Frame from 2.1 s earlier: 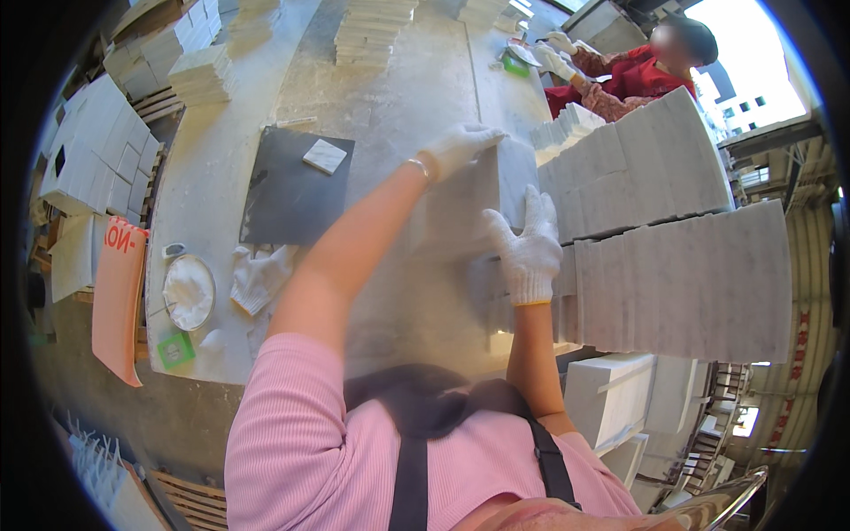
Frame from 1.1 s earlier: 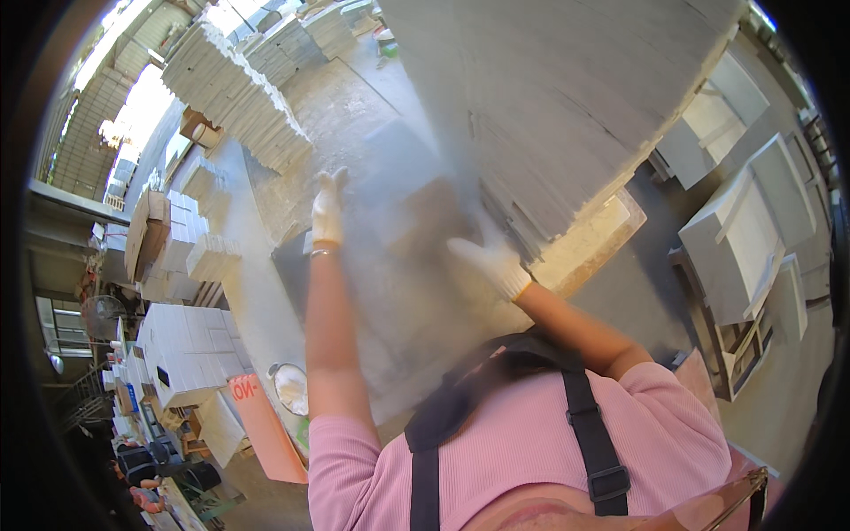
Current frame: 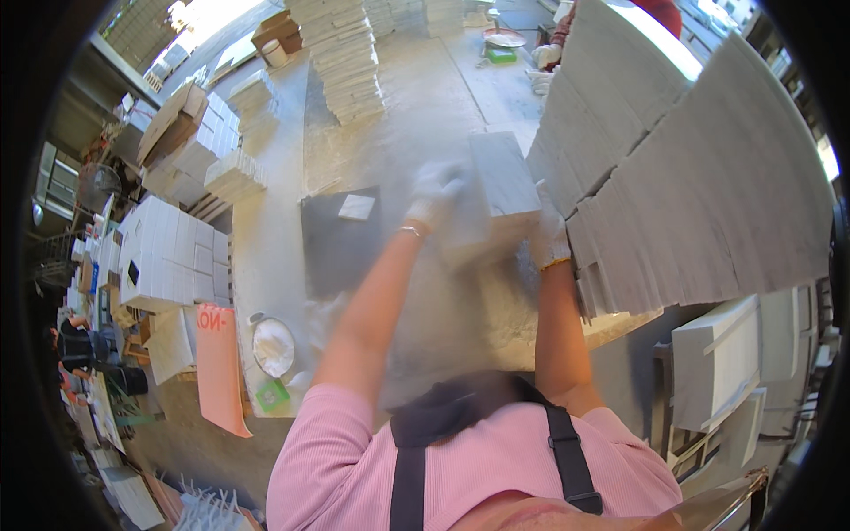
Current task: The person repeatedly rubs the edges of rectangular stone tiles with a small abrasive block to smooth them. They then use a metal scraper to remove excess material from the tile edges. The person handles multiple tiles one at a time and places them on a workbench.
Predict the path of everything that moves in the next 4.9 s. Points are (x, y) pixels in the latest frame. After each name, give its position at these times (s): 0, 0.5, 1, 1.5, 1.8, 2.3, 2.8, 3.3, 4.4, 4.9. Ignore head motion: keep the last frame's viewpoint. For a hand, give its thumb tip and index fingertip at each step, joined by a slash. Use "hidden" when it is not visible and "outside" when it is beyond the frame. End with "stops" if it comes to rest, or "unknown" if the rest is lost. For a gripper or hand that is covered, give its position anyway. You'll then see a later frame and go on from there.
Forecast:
left hand: (460, 183)/(458, 167) (474, 185)/(474, 173) (473, 186)/(477, 174) (473, 189)/(479, 169) (459, 177)/(457, 156) (402, 260)/(394, 239) (421, 350)/(410, 330) (425, 419)/(411, 404) (509, 506)/(505, 503) (540, 483)/(534, 481)
right hand: (537, 191)/(520, 199) (561, 193)/(535, 193) (568, 195)/(542, 194) (565, 195)/(539, 192) (563, 199)/(538, 195) (566, 260)/(545, 255) (515, 328)/(499, 325) (497, 378)/(484, 363) (431, 507)/(432, 502) (376, 489)/(388, 483)

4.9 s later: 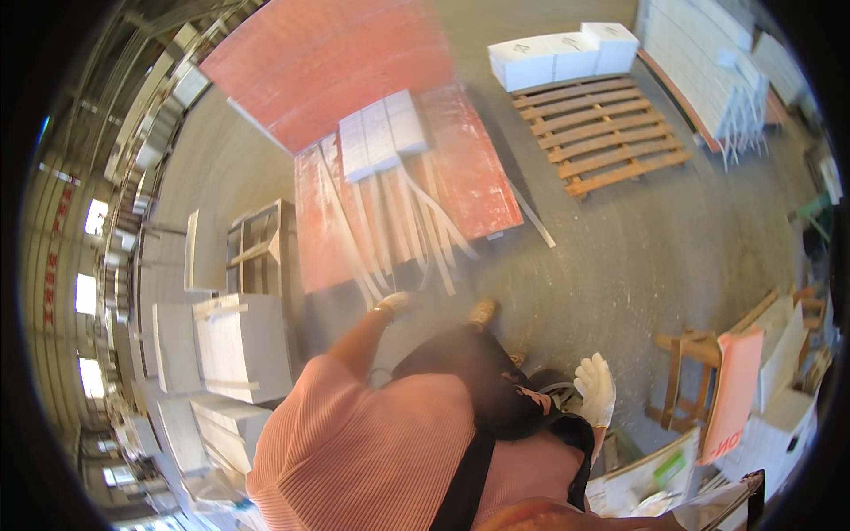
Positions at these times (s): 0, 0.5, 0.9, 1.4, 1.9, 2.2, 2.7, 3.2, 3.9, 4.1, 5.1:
left hand: (414, 308)/(421, 306) (402, 302)/(407, 298) (397, 274)/(383, 269) (390, 318)/(374, 322) (356, 261)/(338, 252) (366, 226)/(352, 210) (391, 172)/(383, 157) (394, 172)/(390, 162) stops
right hand: (603, 361)/(589, 351) (584, 314)/(588, 312) (576, 265)/(582, 262) (499, 173)/(509, 170) (439, 126)/(445, 112) (426, 145)/(427, 133) (424, 159)/(416, 145) stops

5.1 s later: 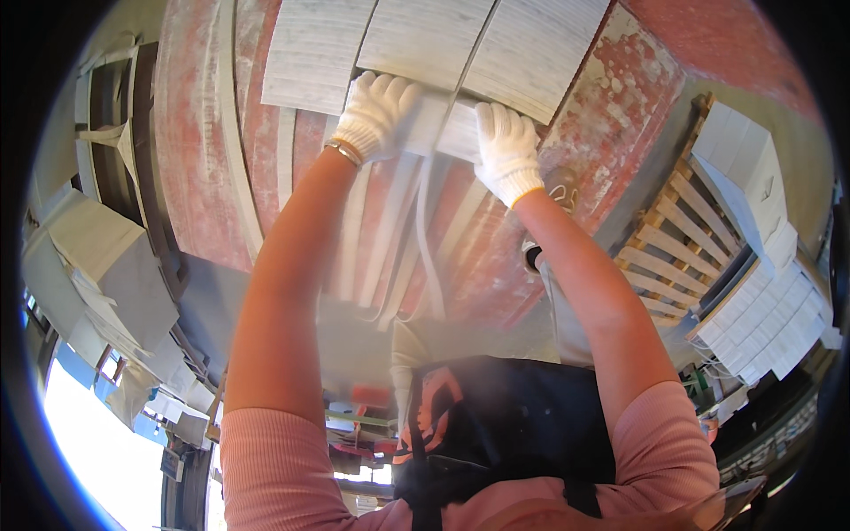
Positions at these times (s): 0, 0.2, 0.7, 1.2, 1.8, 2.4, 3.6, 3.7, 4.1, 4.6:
bundle of white marble tiles: (398, 119) (400, 119) (402, 130) (342, 360) (284, 421) (424, 512) (584, 458) (577, 466) (550, 474) (484, 489)
bundle of white marble tiles: (486, 135) (485, 133) (497, 138) (529, 319) (502, 510) (502, 490) (464, 504) (469, 507) (465, 515) (460, 511)
left hand: (396, 134)/(414, 83) (398, 125)/(420, 83) (400, 143)/(407, 97) (352, 381)/(335, 334) (259, 433)/(261, 422) (437, 522)/(447, 501) (591, 468)/(589, 455) (584, 476)/(581, 464) (556, 483)/(549, 473) (484, 494)/(478, 488)
right hand: (485, 146)/(479, 104) (483, 145)/(479, 99) (496, 158)/(504, 110) (535, 338)/(532, 262) (511, 515)/(510, 499) (495, 494)/(509, 478) (456, 506)/(459, 498) (462, 511)/(465, 499) (461, 517)/(458, 507) (464, 513)/(448, 501)

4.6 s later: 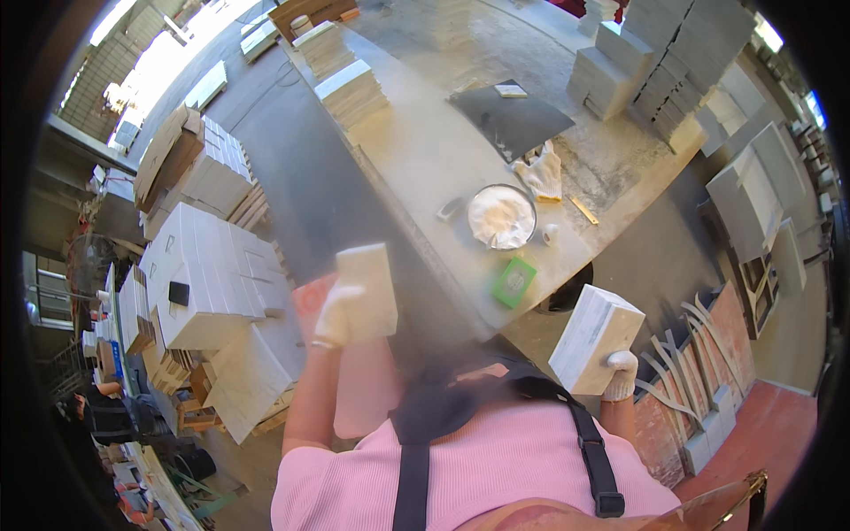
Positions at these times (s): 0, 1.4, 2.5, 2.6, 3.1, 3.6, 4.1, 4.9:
bundle of white marble tiles: (367, 292) (470, 188) hidden hidden hidden hidden hidden hidden
bundle of white marble tiles: (596, 341) (496, 183) (467, 151) stops
single rectangular marble tile: hidden hidden (464, 139) (464, 139) (464, 139) (464, 139) (457, 145) (454, 158)
left hand: (360, 290)/(367, 276) (462, 158)/(467, 165) (447, 150)/(463, 148) (441, 153)/(459, 151) (431, 166)/(451, 156) (430, 156)/(444, 155) (427, 158)/(446, 156) (418, 199)/(440, 175)
right hand: (611, 362)/(599, 319) (511, 201)/(517, 194) (477, 160)/(519, 144) (447, 160)/(487, 125) (543, 136)/(569, 126) (517, 158)/(526, 144) (513, 164)/(520, 156) (490, 176)/(511, 165)

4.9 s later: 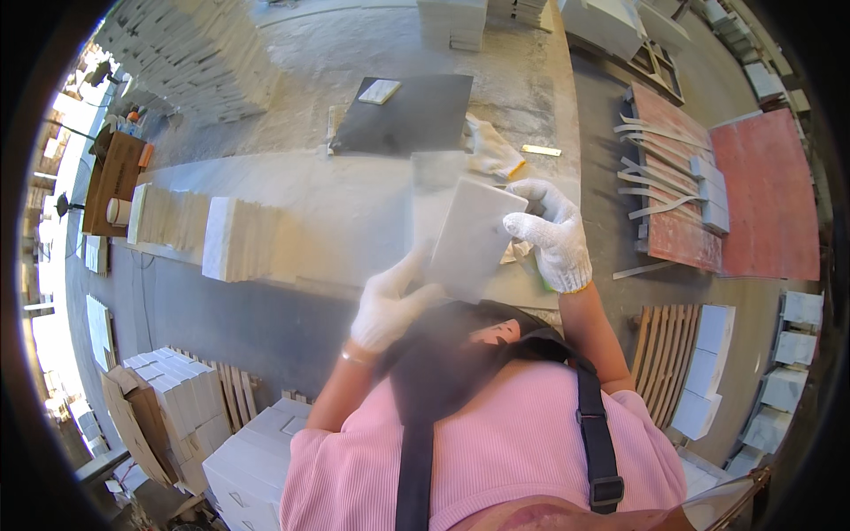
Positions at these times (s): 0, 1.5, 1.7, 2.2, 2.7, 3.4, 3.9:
single rectangular marble tile: (473, 239) (513, 279) (508, 280) (507, 274) (533, 267) (520, 274) (497, 281)
small metal scraper blade: hidden hidden hidden (534, 232) (532, 231) (528, 230) (515, 226)
left hand: (436, 289)/(422, 243) (501, 274)/(498, 250) (496, 276)/(492, 253) (501, 266)/(495, 249) (519, 252)/(518, 248) (505, 257)/(499, 248) (483, 263)/(476, 255)
right hand: (508, 220)/(508, 188) (522, 262)/(522, 246) (519, 257)/(512, 246) (545, 237)/(544, 233) (526, 242)/(521, 235) (540, 231)/(536, 223) (527, 225)/(525, 220)

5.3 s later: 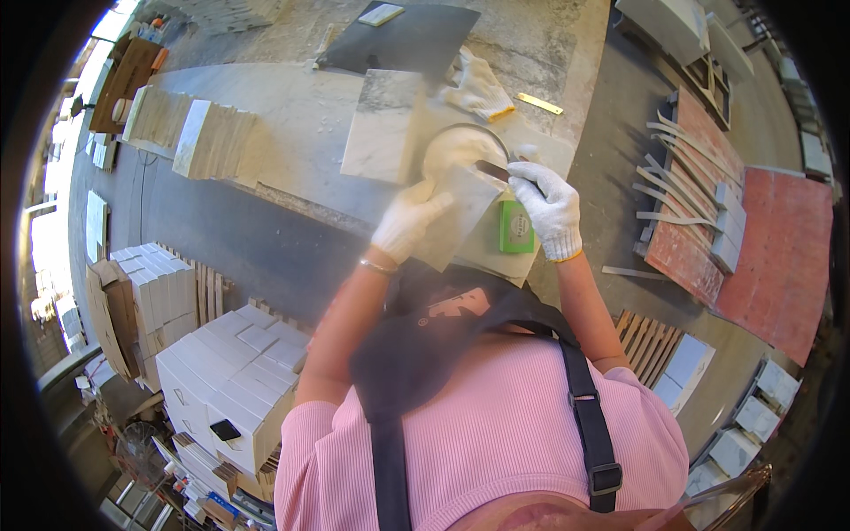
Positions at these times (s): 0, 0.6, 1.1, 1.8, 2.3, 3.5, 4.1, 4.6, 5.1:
small metal scraper blade: (493, 171) (491, 178) (494, 179) hidden hidden hidden hidden hidden (493, 189)
small white glue bottle: (526, 153) (526, 153) (526, 153) (530, 152) (527, 177) (522, 187) (544, 153) (530, 156) (525, 155)
right hand: (514, 181)/(512, 168) (512, 181)/(508, 170) (509, 181)/(507, 168) (518, 159)/(529, 142) (526, 192)/(524, 168) (521, 203)/(520, 183) (538, 163)/(542, 141) (530, 163)/(535, 149) (502, 197)/(501, 186)

